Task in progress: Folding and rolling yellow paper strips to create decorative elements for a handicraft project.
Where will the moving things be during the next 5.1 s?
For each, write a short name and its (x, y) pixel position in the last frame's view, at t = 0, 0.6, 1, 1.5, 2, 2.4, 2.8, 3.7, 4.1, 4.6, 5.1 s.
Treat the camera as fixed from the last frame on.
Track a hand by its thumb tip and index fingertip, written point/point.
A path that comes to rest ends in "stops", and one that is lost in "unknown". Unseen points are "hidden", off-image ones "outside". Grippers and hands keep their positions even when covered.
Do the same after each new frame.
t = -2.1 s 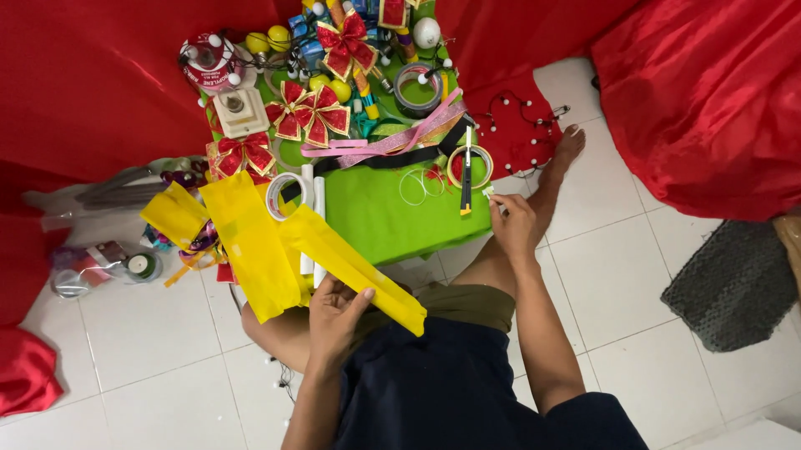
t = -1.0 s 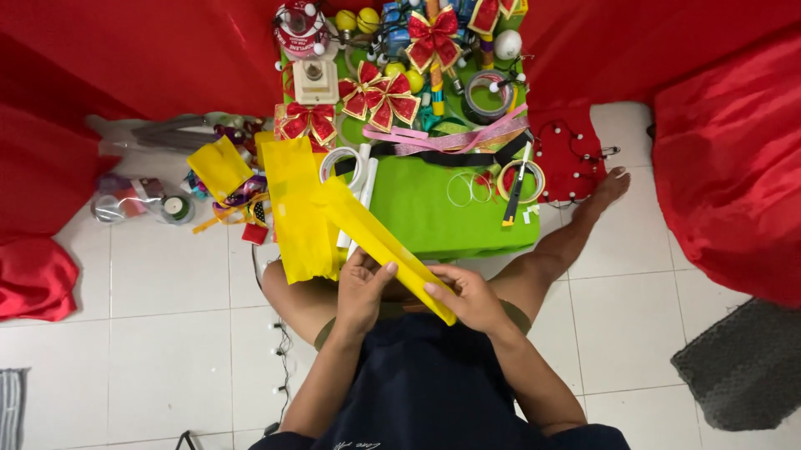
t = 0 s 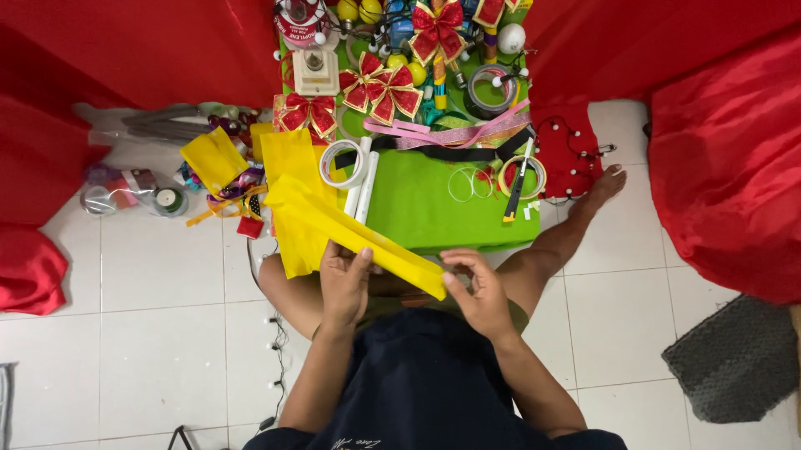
yellow paper strip: (357, 236) (366, 241) (369, 247) (366, 246) (373, 247) (377, 246) (376, 243) (377, 250) (378, 255) (381, 260) (384, 274)
left hand: (368, 248)/(355, 234) (385, 255)/(368, 232) (382, 258)/(366, 236) (387, 260)/(372, 244) (393, 262)/(377, 243) (396, 264)/(380, 243) (401, 269)/(387, 241) (402, 272)/(385, 244) (403, 277)/(386, 249) (403, 280)/(387, 253) (402, 292)/(390, 261)
right hand: (444, 274)/(444, 258) (410, 286)/(419, 265) (420, 287)/(429, 267) (421, 284)/(432, 264) (406, 286)/(416, 237) (406, 285)/(415, 237) (410, 284)/(418, 238) (408, 288)/(418, 243) (402, 297)/(411, 250) (404, 300)/(413, 251) (409, 308)/(414, 259)

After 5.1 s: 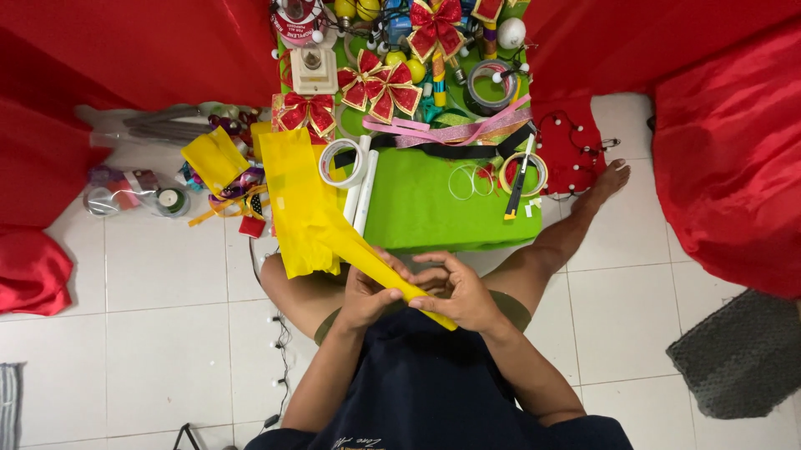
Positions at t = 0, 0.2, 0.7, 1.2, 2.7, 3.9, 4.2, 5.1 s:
yellow paper strip: (384, 273) (384, 247) (386, 247) (391, 244) (420, 204) (420, 254) (421, 264) (424, 251)
left hand: (402, 291)/(390, 259) (410, 277)/(398, 241) (414, 260)/(401, 239) (416, 259)/(410, 240) (404, 172)/(398, 172) (387, 219)/(374, 211) (385, 227)/(373, 229) (407, 246)/(399, 235)
right hand: (409, 306)/(414, 257) (418, 282)/(428, 244) (418, 268)/(419, 251) (421, 274)/(425, 251) (429, 234)/(433, 216) (430, 280)/(431, 258) (434, 291)/(433, 270) (439, 280)/(442, 257)

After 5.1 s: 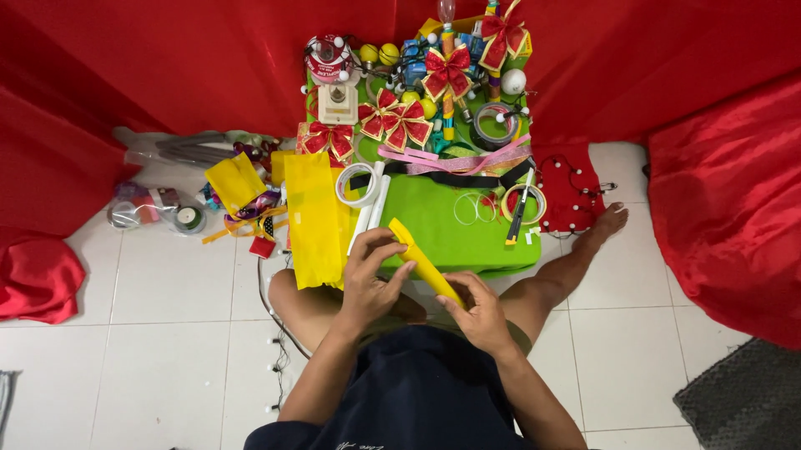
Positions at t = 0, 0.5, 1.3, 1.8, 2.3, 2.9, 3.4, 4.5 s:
yellow paper strip: (427, 267) (429, 273) (433, 271) (432, 271) (433, 272) (434, 278) (436, 282) (439, 289)
left hand: (412, 259)/(405, 248) (411, 261)/(398, 256) (402, 255)/(401, 258) (400, 251)/(398, 261) (398, 255)/(384, 234) (398, 267)/(401, 260) (410, 281)/(413, 268) (407, 287)/(408, 277)

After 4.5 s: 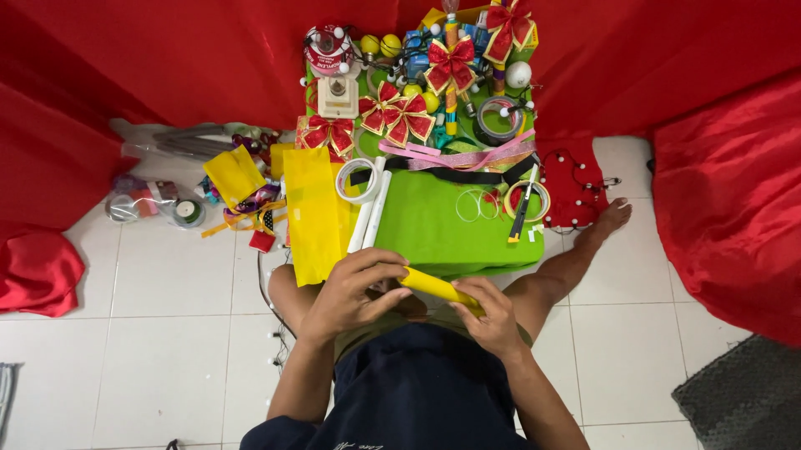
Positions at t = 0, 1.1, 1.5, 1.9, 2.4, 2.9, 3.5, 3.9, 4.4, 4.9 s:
yellow paper strip: (441, 289) (449, 296) (449, 297) (454, 314) (452, 318) (450, 319) (452, 314) (450, 315) stops
left hand: (408, 288)/(410, 278) (422, 288)/(416, 284) (423, 288)/(421, 285) (416, 311)/(423, 303) (422, 317)/(422, 309) (413, 317)/(419, 314) (418, 314)/(426, 309) (416, 319)/(421, 313) (407, 320)/(426, 308) (409, 307)/(414, 311)
right hand: (451, 300)/(452, 284) (442, 300)/(447, 294) (444, 303)/(448, 294) (438, 322)/(445, 317) (435, 328)/(447, 324) (427, 328)/(438, 325) stops

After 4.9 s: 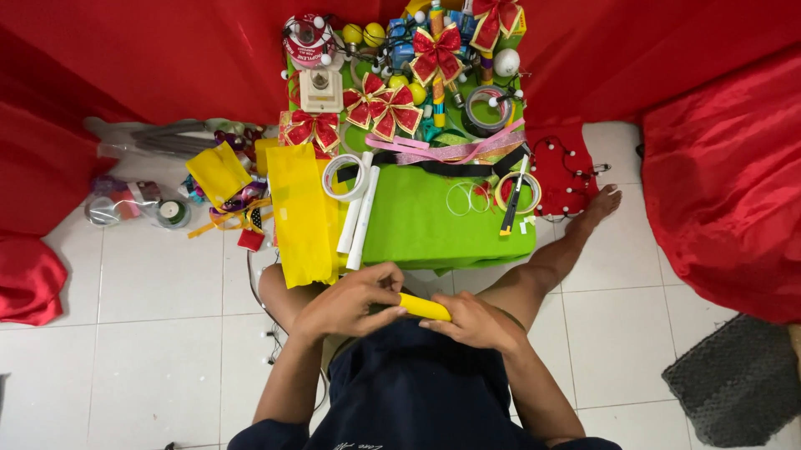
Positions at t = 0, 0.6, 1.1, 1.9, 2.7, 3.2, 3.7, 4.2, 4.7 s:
yellow paper strip: (442, 312) (444, 311) (440, 307) (431, 243) (456, 275) (438, 295) (435, 295) (430, 289) (429, 287)
left hand: (405, 309)/(410, 312) (411, 308)/(418, 291) (399, 304)/(410, 286) (386, 277)/(395, 272) (423, 289)/(437, 294) (426, 285)/(426, 270) (426, 284)/(419, 272) (420, 278)/(412, 279) (420, 283)/(419, 277)
right hand: (424, 323)/(436, 319) (426, 321)/(435, 317) (425, 315)/(436, 312) (455, 268)/(487, 233) (465, 274)/(450, 261) (438, 291)/(423, 278) (433, 289)/(419, 276) stops

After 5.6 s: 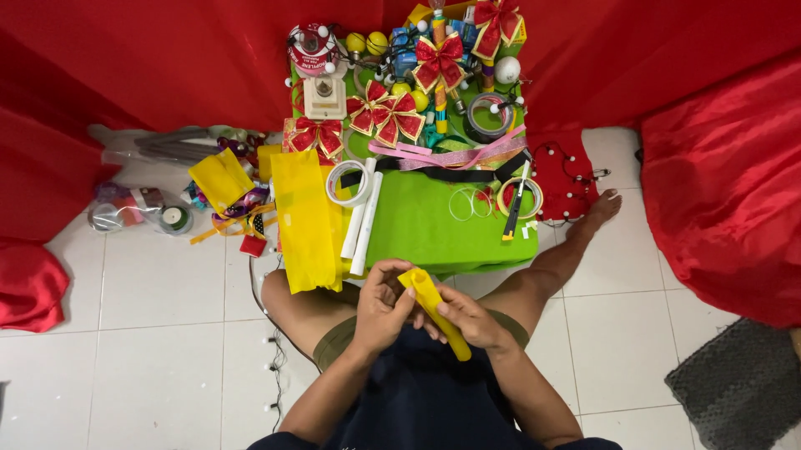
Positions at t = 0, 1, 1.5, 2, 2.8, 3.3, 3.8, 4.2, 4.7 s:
yellow paper strip: (437, 312) (440, 300) (441, 308) (441, 311) (432, 298) (432, 293) (437, 293) (434, 288) (429, 289)
left hand: (413, 287)/(408, 267) (418, 289)/(413, 283) (422, 293)/(420, 288) (424, 292)/(419, 264) (417, 283)/(410, 265) (414, 286)/(409, 274) (419, 285)/(422, 276) (423, 287)/(421, 285) (413, 278)/(395, 278)
right hand: (441, 302)/(413, 298) (437, 287)/(418, 281) (438, 294)/(418, 291) (441, 295)/(412, 291) (428, 293)/(410, 278) (432, 289)/(412, 277) (432, 290)/(417, 274) (428, 293)/(420, 270) (421, 297)/(417, 273)

